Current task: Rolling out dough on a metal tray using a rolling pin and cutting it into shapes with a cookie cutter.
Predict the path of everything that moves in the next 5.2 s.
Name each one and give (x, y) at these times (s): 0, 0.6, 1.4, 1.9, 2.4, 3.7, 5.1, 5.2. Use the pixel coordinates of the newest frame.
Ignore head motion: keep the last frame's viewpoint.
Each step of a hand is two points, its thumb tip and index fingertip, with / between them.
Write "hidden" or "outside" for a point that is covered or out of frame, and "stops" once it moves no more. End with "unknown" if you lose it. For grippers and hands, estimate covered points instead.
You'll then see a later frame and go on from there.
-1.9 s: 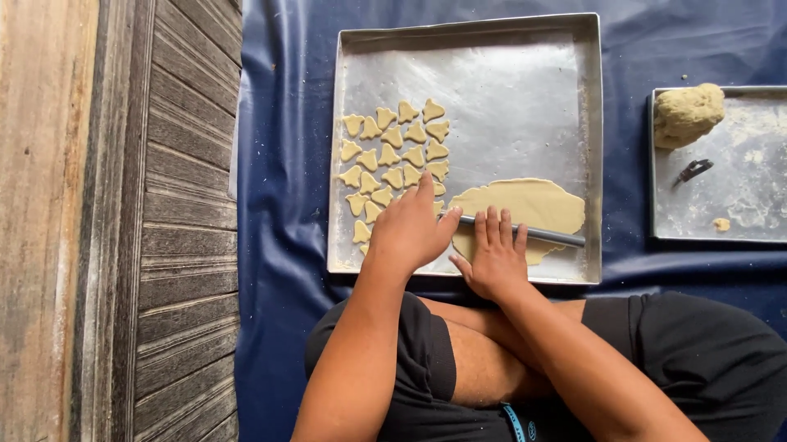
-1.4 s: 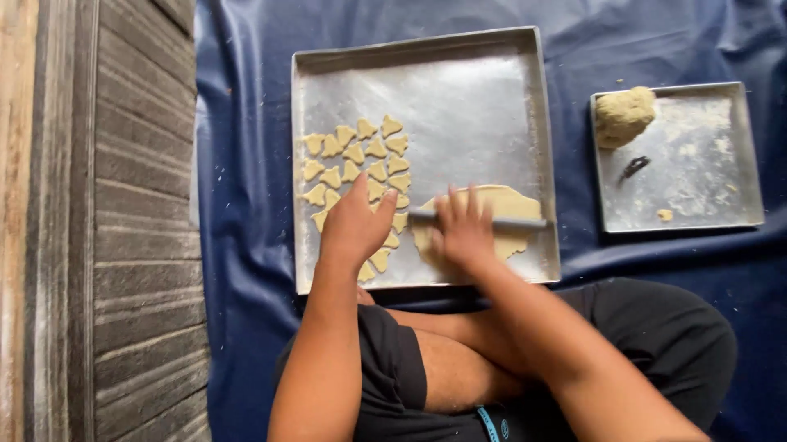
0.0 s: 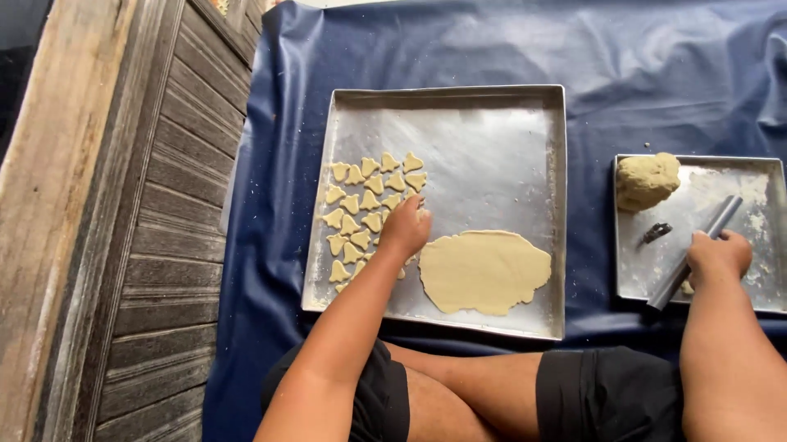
round fluted metal cookie cutter: (419, 204) (529, 271) (518, 257) (496, 279) (504, 258) (513, 260) (449, 282) (451, 283)
left hand: (424, 216)/(420, 200) (499, 279)/(500, 235) (472, 286)/(458, 247) (481, 299)/(463, 258) (349, 208)/(348, 193) (314, 200)/(314, 192) (316, 207)/(319, 200) (315, 208)/(318, 200)
right hand: (700, 237)/(720, 235) (713, 223)/(735, 219) (526, 278)/(523, 260) (492, 302)/(498, 259) (506, 264)/(510, 244) (505, 273)/(517, 248) (455, 297)/(451, 262) (455, 299)/(455, 272)

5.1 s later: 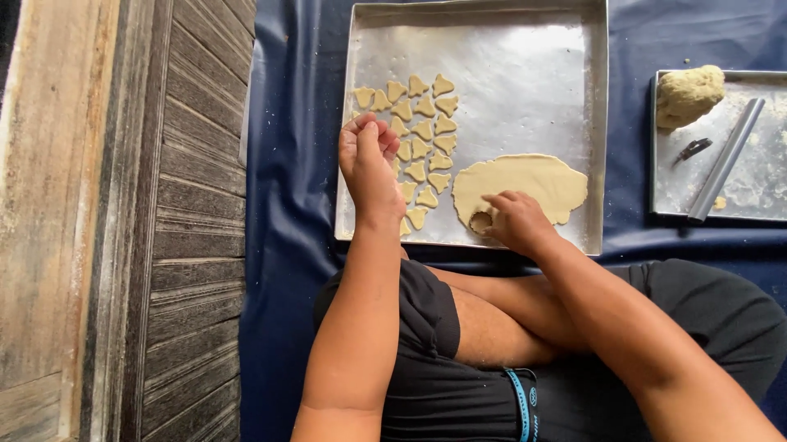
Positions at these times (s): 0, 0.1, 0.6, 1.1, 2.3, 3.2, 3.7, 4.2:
round fluted metal cookie cutter: (481, 221) (482, 223) (479, 229) (477, 226) (537, 198) (501, 226) stops
right hand: (487, 235)/(484, 200) (487, 238)/(486, 211) (482, 236)/(487, 232) (486, 236)/(485, 225) (532, 211)/(537, 188) (512, 237)/(500, 216) (511, 228)/(505, 229) (499, 241)/(502, 214)

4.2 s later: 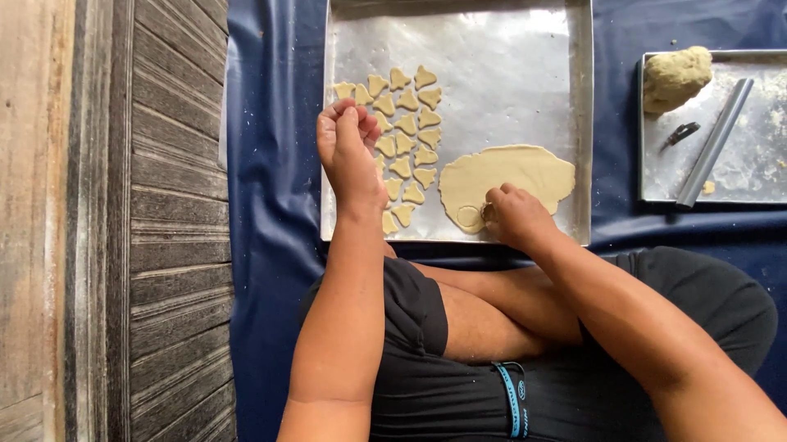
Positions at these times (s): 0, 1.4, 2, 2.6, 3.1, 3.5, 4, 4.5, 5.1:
round fluted metal cookie cutter: (491, 212) (512, 212) (554, 178) (536, 197) (536, 195) (584, 151) (557, 181) (555, 174) (588, 143)
right hand: (490, 230)/(492, 202) (521, 211)/(517, 214) (549, 193)/(557, 168) (541, 209)/(541, 199) (542, 204)/(538, 193) (574, 165)/(587, 143) (562, 189)/(559, 171) (559, 186)/(558, 175) (588, 157)/(590, 133)

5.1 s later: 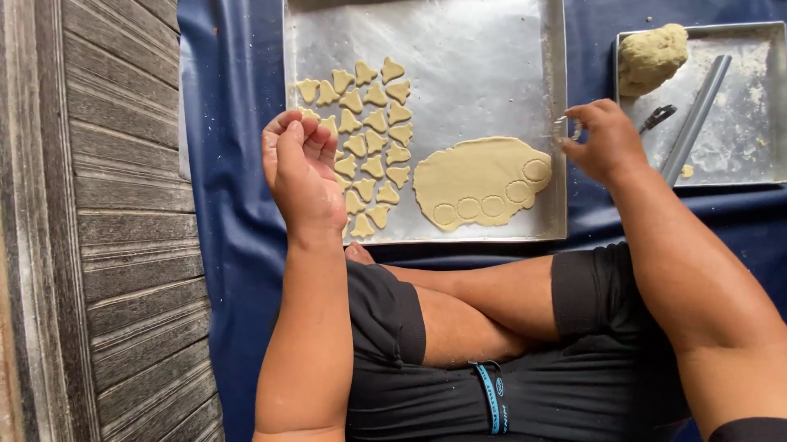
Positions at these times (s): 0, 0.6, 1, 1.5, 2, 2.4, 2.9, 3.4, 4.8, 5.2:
round fluted metal cookie cutter: (567, 129) (508, 153) (507, 149) (513, 138) (484, 153) (477, 150) (481, 151) (467, 147) (459, 157) (475, 117)
left hand: (293, 124)/(292, 115) (295, 119)/(294, 107) (296, 120)/(297, 112) (304, 123)/(302, 114) (308, 109)/(309, 99) (305, 123)/(305, 114) (322, 109)/(322, 101) stops
right hand: (568, 144)/(569, 118) (513, 163)/(509, 149) (511, 154)/(509, 147) (517, 151)/(513, 134) (485, 163)/(480, 141) (481, 154)/(478, 148) (480, 160)/(481, 137) (473, 156)/(457, 139) (457, 168)/(461, 144) (468, 125)/(479, 105)

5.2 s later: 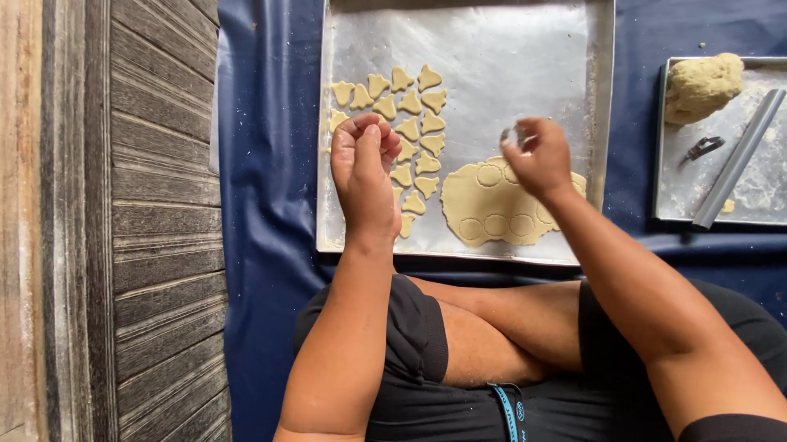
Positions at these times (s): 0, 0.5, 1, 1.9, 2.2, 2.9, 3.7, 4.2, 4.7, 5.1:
round fluted metal cookie cutter: (513, 138) (469, 186) (486, 169) (487, 175) (485, 175) (488, 175) (490, 175) (502, 156) (465, 185) (463, 181)
left hand: (372, 129)/(374, 119) (373, 123)/(374, 115) (370, 121)/(372, 112) (370, 124)/(372, 113) (370, 126)/(372, 115) (369, 128)/(373, 116) (361, 127)/(362, 118) stops
right hand: (504, 146)/(518, 125) (470, 192)/(461, 168) (493, 182)/(482, 154) (489, 187)/(483, 162) (490, 176)/(483, 173) (446, 103)/(488, 46) (487, 186)/(496, 163) (496, 164)/(511, 139) (464, 201)/(463, 165) (467, 185)/(464, 181)

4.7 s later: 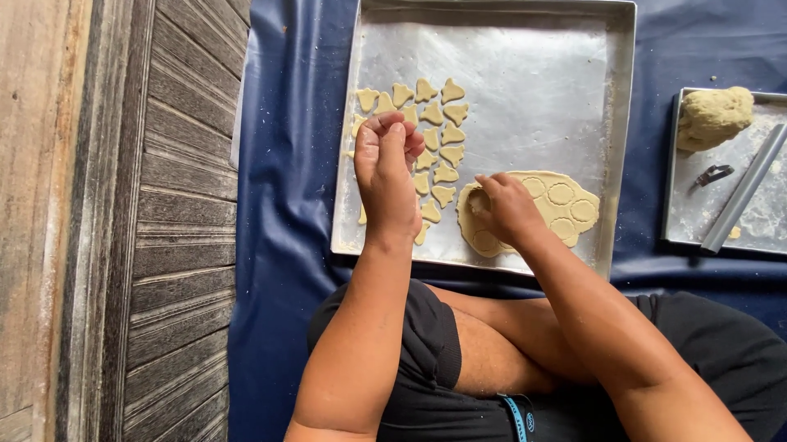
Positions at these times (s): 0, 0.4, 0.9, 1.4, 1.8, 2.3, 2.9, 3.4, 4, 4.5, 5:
round fluted metal cookie cutter: (480, 199) (478, 195) (474, 191) (478, 196) (508, 162) (472, 220) (473, 218) (472, 217) (471, 215) (476, 220) hidden
right hand: (478, 214)/(479, 179) (481, 198)/(479, 195) (482, 190)/(483, 187) (485, 202)/(481, 192) (498, 171)/(511, 151) (473, 238)/(471, 206) (500, 225)/(487, 194) (489, 225)/(484, 200) (474, 218)/(474, 218) (481, 231)/(479, 201) (420, 216)/(430, 173)

